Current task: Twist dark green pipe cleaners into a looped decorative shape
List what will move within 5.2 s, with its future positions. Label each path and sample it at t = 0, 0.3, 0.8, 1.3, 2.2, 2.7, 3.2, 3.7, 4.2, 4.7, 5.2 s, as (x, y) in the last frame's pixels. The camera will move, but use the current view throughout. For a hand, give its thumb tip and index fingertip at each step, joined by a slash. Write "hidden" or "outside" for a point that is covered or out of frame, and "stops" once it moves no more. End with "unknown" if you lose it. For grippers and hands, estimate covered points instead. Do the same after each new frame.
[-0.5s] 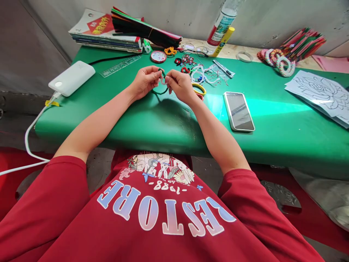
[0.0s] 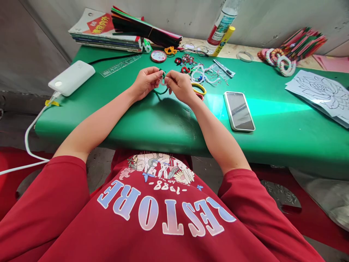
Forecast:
left hand: (165, 69)/(157, 73) (170, 71)/(157, 73) (169, 63)/(164, 71) (156, 74)/(157, 75) (160, 77)/(154, 77) (163, 73)/(157, 75) (163, 78)/(158, 77) (164, 80)/(155, 77) (161, 81)/(158, 78) (167, 79)/(155, 75) (168, 80)/(157, 75)
right hand: (159, 78)/(167, 84) (159, 78)/(167, 85) (155, 77)/(167, 85) (154, 75)/(166, 83) (153, 77)/(167, 85) (155, 73)/(166, 82) (155, 74)/(166, 82) (155, 71)/(166, 82) (157, 74)/(166, 81) (157, 70)/(167, 81) (155, 71)/(166, 81)

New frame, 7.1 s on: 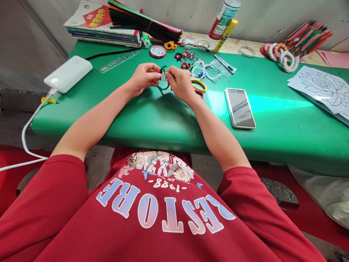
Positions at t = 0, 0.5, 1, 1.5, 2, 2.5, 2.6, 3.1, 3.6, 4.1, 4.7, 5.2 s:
left hand: (162, 78)/(157, 73) (162, 78)/(157, 73) (159, 78)/(158, 74) (166, 78)/(157, 72) (168, 77)/(156, 71) (171, 80)/(156, 73) (171, 78)/(156, 73) (175, 74)/(157, 72) (173, 75)/(156, 71) (162, 73)/(159, 72) stops

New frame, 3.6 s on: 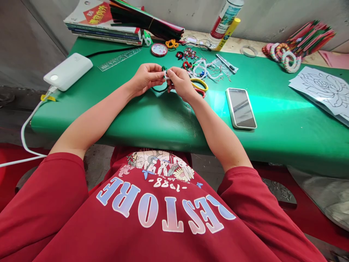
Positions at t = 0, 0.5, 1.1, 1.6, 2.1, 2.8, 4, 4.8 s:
left hand: (175, 73)/(157, 70) (163, 72)/(161, 71) (163, 72)/(159, 71) (162, 72)/(159, 71) (163, 71)/(159, 71) (164, 72)/(158, 72) (164, 73)/(161, 70) (167, 73)/(161, 72)

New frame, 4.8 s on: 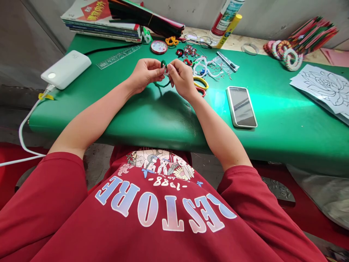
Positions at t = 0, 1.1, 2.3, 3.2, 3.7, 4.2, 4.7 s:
left hand: (167, 70)/(161, 70) (174, 68)/(157, 69) (170, 66)/(158, 69) (166, 72)/(156, 71) (169, 71)/(156, 70) (165, 73)/(157, 71) (168, 66)/(155, 69)
right hand: (156, 67)/(169, 70) (160, 62)/(170, 67) (163, 52)/(175, 64) (155, 65)/(170, 69) (161, 66)/(169, 69) (161, 57)/(169, 70) (161, 76)/(166, 66)

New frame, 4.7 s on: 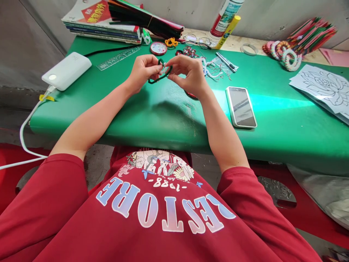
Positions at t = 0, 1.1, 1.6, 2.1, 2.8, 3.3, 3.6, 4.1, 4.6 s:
dark green pipe cleaner with small white loop: (161, 71) (162, 75) (162, 74) (161, 75) (163, 69) (163, 68) (163, 70) (163, 58) (163, 55)
left hand: (168, 67)/(154, 70) (162, 76)/(157, 74) (161, 76)/(155, 74) (163, 77)/(155, 74) (163, 69)/(155, 68) (162, 68)/(159, 64) (163, 70)/(160, 68) (159, 60)/(156, 60) (159, 56)/(155, 58)
right hand: (160, 77)/(166, 67) (163, 77)/(169, 82) (163, 80)/(171, 83) (160, 81)/(169, 83) (158, 70)/(169, 67) (156, 69)/(168, 67) (161, 63)/(171, 64) (149, 83)/(155, 75) (152, 85)/(161, 84)

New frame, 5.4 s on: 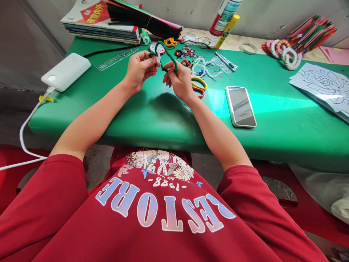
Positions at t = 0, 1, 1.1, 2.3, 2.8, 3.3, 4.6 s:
dark green pipe cleaner with small white loop: (164, 54) (163, 61) (163, 61) (172, 58) (163, 53) (169, 51) (165, 74)
left hand: (160, 59)/(150, 58) (162, 60)/(150, 64) (162, 60)/(149, 63) (156, 74)/(149, 73) (158, 70)/(149, 70) (165, 66)/(158, 69) (166, 71)/(160, 73)
right hand: (157, 66)/(165, 71) (150, 76)/(163, 65) (150, 76)/(161, 62) (185, 35)/(182, 54) (198, 24)/(188, 46) (158, 65)/(165, 67) (156, 63)/(168, 72)

